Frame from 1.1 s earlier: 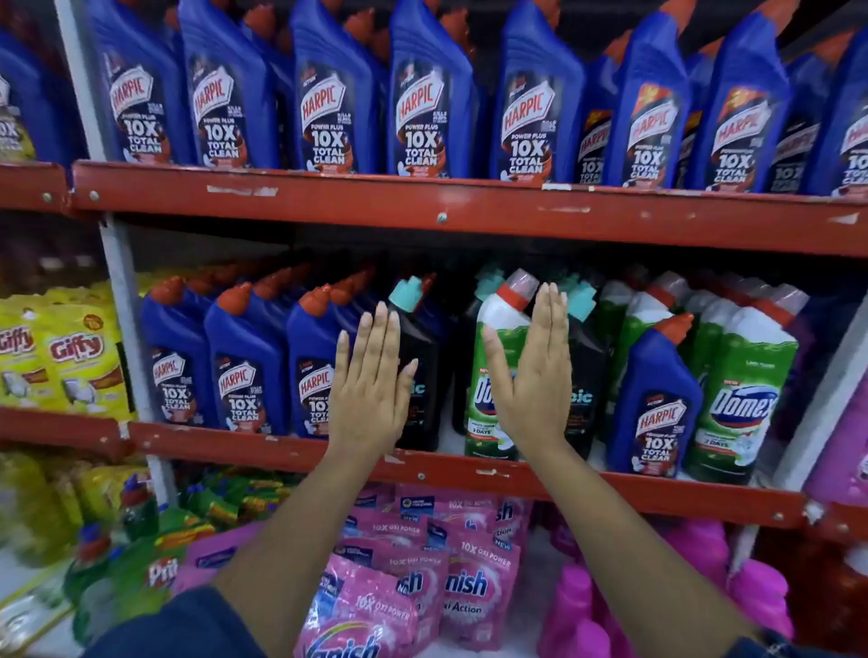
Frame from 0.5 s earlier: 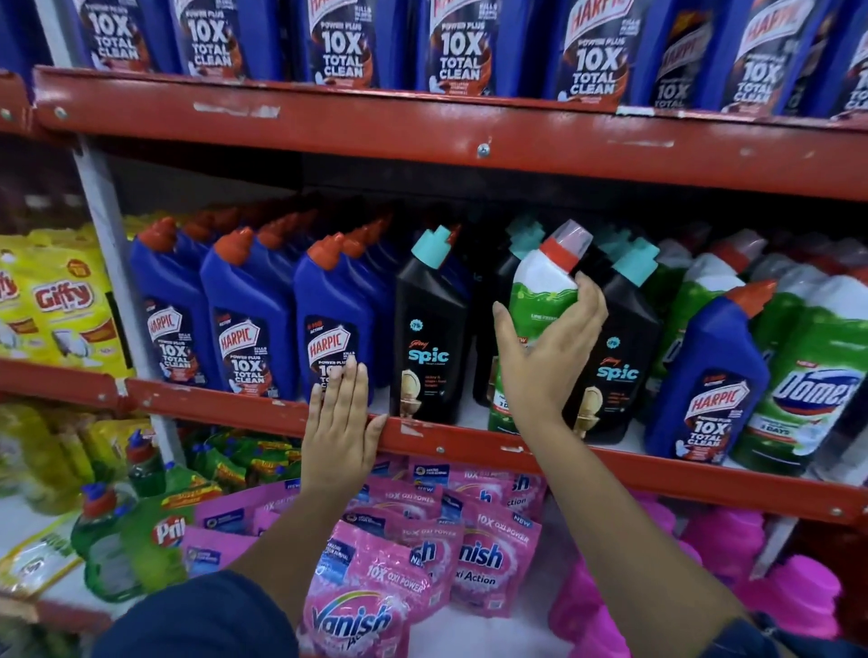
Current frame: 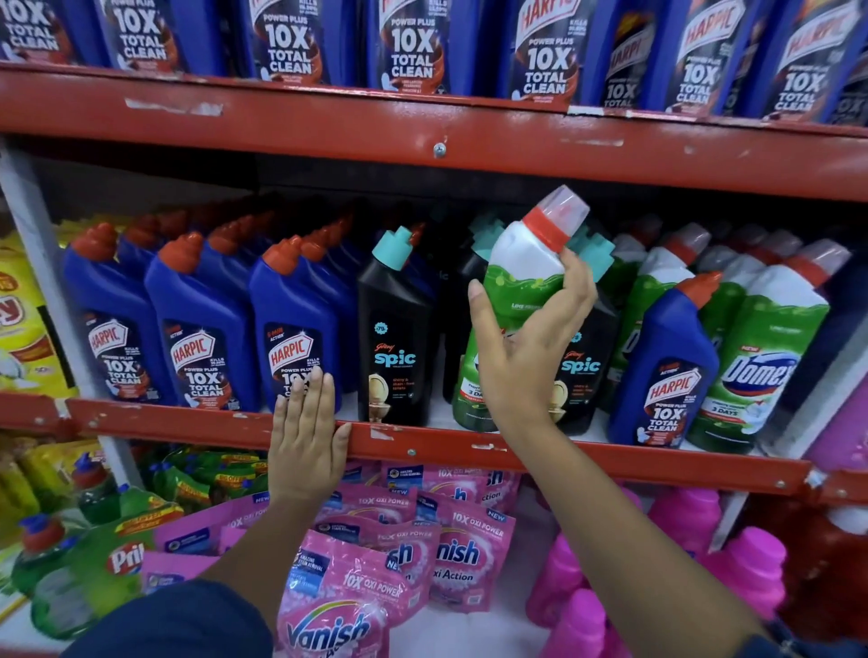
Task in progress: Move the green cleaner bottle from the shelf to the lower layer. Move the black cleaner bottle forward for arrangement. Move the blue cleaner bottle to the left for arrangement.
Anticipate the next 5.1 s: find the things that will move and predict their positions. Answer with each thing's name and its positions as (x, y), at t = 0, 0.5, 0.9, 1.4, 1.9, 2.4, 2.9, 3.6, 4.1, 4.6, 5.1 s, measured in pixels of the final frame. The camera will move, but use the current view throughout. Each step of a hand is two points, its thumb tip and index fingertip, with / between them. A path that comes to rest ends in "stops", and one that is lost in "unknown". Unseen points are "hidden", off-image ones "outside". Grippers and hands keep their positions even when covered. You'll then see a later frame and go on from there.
green and white Domex bottle: (513, 309) (501, 449) (471, 561) (462, 582) stops
black Spic bottle with teal cap: (393, 332) (393, 332) (393, 332) (393, 332) (393, 332) (393, 332) (393, 332) (475, 335) (482, 339) stops
right hand: (480, 285)/(558, 256) (465, 428)/(530, 390) (445, 546)/(492, 512) (436, 572)/(485, 540) (459, 597)/(502, 545) (424, 405)/(485, 347) (337, 296)/(407, 264) (447, 295)/(493, 287) (452, 317)/(509, 280) (615, 359)/(691, 327) (638, 318)/(679, 323)

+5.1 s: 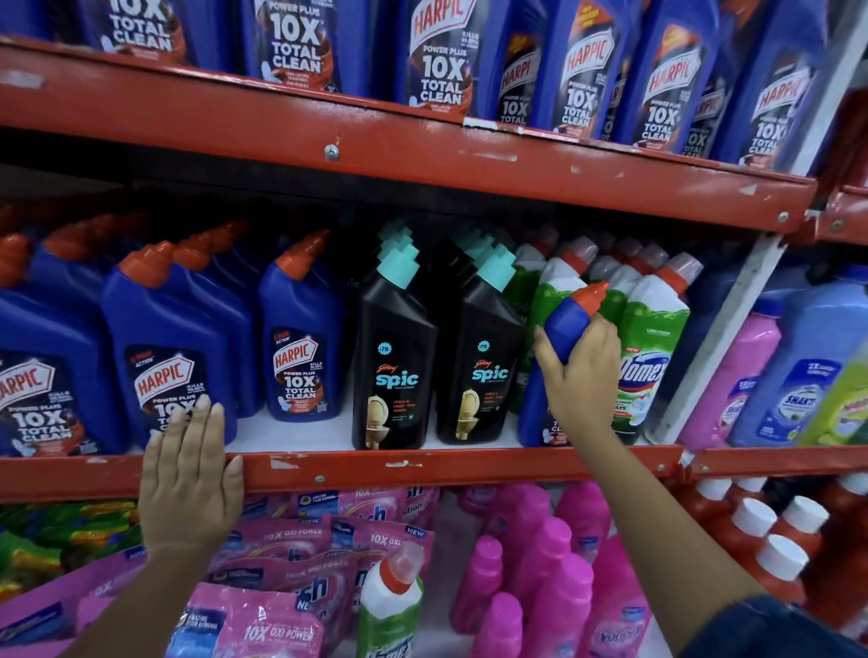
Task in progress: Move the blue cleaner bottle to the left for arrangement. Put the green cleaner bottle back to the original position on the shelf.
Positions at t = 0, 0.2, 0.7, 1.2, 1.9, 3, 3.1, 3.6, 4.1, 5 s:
green and white Domex bottle: (391, 612) (391, 612) (391, 612) (391, 612) (391, 612) (379, 625) (381, 621) (443, 574) (548, 432) (576, 352)
blue Harpic bottle with orange cap: (556, 369) (560, 365) (463, 389) (287, 347) (284, 354) (294, 348) stops
left hand: (231, 450)/(207, 397) (230, 447)/(204, 396) (231, 449)/(205, 399) (228, 449)/(204, 398) (229, 450)/(205, 399) (227, 450)/(200, 402) (228, 449)/(200, 403) (238, 449)/(206, 399) (229, 500)/(205, 447) (239, 470)/(204, 422)
right hand: (540, 325)/(575, 328) (550, 315)/(589, 315) (435, 334)/(480, 328) (230, 284)/(298, 283) (219, 317)/(296, 292) (355, 604)/(404, 562) (358, 603)/(402, 565) (422, 541)/(464, 510) (530, 358)/(557, 366) (559, 305)/(600, 285)

